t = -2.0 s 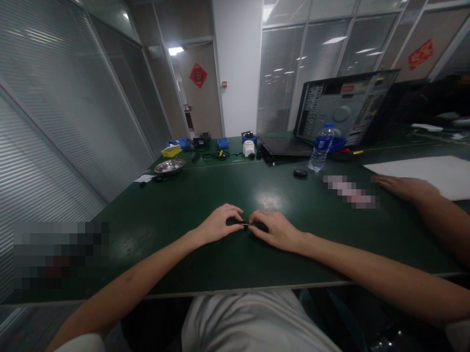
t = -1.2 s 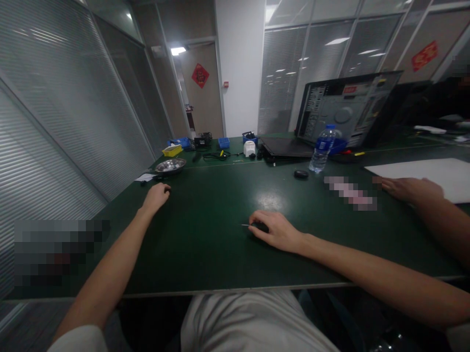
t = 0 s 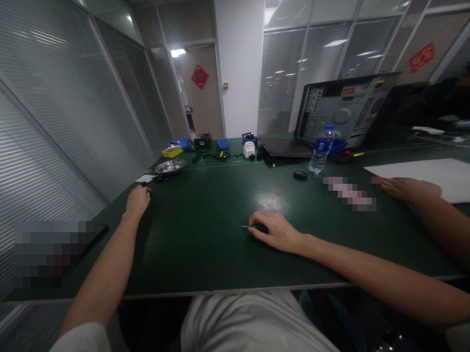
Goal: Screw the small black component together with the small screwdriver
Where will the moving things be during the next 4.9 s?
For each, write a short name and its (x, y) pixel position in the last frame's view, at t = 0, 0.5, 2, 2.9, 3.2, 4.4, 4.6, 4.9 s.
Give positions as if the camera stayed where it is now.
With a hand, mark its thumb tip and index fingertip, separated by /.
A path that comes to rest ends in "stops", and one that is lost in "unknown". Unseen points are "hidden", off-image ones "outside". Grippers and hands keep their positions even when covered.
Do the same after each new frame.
small black component: (150, 192) (149, 191) (241, 226) (241, 228) stops
left hand: (150, 193)/(151, 192) (149, 193)/(150, 192) (244, 232)/(243, 228) (244, 230)/(244, 227) (243, 230)/(244, 228) (245, 230)/(248, 228) stops

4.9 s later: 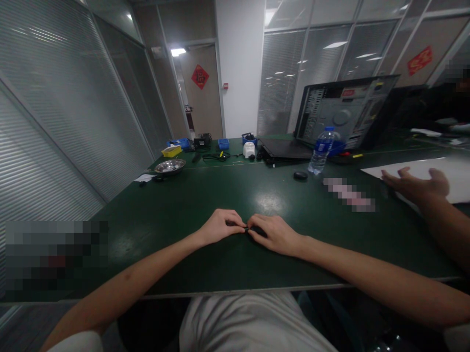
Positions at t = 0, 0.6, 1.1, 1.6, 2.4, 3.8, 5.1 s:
small black component: (244, 230) (241, 228) (240, 227) (221, 207) (154, 191) (155, 190) (238, 224)
left hand: (247, 232)/(248, 230) (240, 221)/(243, 223) (245, 233)/(249, 228) (223, 209)/(226, 205) (157, 191)/(157, 189) (156, 191)/(157, 190) (244, 231)/(242, 227)

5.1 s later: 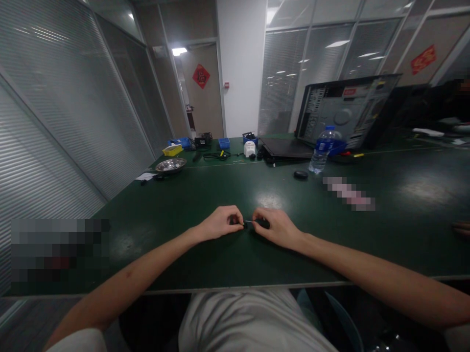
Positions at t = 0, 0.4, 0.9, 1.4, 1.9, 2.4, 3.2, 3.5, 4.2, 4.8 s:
small screwdriver: (255, 222) (255, 222) (253, 223) (247, 223) (247, 225) (245, 227) (249, 221) stops
small black component: (238, 222) (239, 222) (239, 225) (236, 224) (239, 225) (237, 229) (232, 225) (232, 222) (159, 190) (150, 193)
left hand: (243, 228)/(241, 225) (241, 228)/(244, 221) (239, 228)/(243, 222) (237, 226)/(240, 223) (238, 228)/(243, 225) (235, 218)/(237, 218) (238, 232)/(237, 227) (234, 227)/(235, 226) (164, 192)/(165, 189) (153, 192)/(155, 190)
right hand: (256, 225)/(255, 222) (257, 226)/(256, 224) (254, 227)/(252, 224) (248, 226)/(247, 225) (247, 227)/(246, 225) (247, 230)/(245, 228) (250, 223)/(249, 222) stops

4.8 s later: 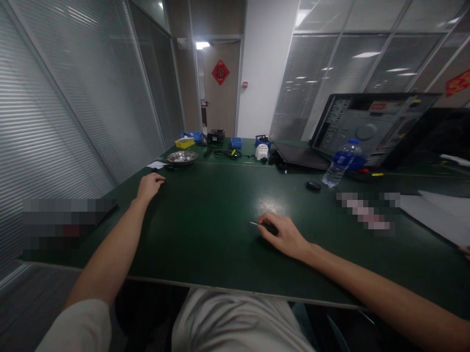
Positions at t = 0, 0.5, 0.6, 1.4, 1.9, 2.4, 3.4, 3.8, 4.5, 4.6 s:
small black component: (160, 182) (161, 181) (161, 182) (162, 180) (235, 210) (244, 225) (249, 229) (248, 229) (247, 228) (245, 226)
left hand: (163, 181)/(165, 180) (162, 182)/(164, 179) (162, 182)/(164, 179) (162, 182)/(165, 178) (239, 214)/(243, 211) (247, 235)/(255, 219) (253, 233)/(254, 230) (248, 224)/(249, 220) (253, 237)/(254, 231) (250, 233)/(249, 230)

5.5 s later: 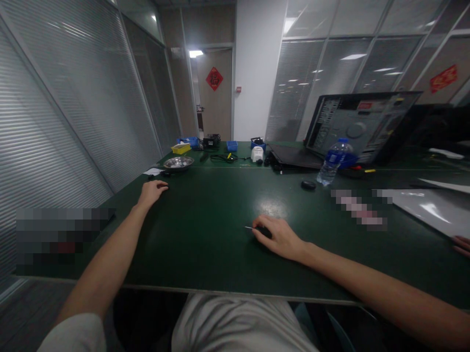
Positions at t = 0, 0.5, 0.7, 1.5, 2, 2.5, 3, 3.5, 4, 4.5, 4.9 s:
small black component: (163, 187) (158, 187) (159, 188) (161, 187) (161, 187) (173, 190) (187, 193) (243, 231) stops
left hand: (167, 188)/(168, 186) (161, 187)/(162, 185) (161, 187)/(162, 185) (162, 189)/(162, 186) (161, 187)/(160, 187) (160, 187)/(158, 187) (191, 196)/(189, 193) (246, 239)/(245, 230) (245, 235)/(245, 230) stops

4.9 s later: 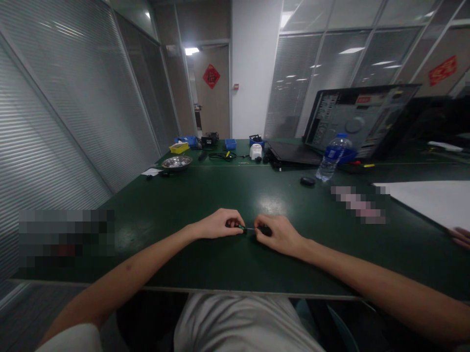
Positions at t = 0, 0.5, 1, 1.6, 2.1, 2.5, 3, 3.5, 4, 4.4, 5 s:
left hand: (244, 233)/(244, 229) (244, 233)/(245, 229) (244, 234)/(244, 229) (244, 234)/(243, 229) (244, 234)/(244, 230) (245, 233)/(246, 230) (246, 231)/(248, 227) (245, 231)/(247, 226) (243, 224)/(243, 222) (240, 224)/(242, 221) (243, 231)/(245, 228)

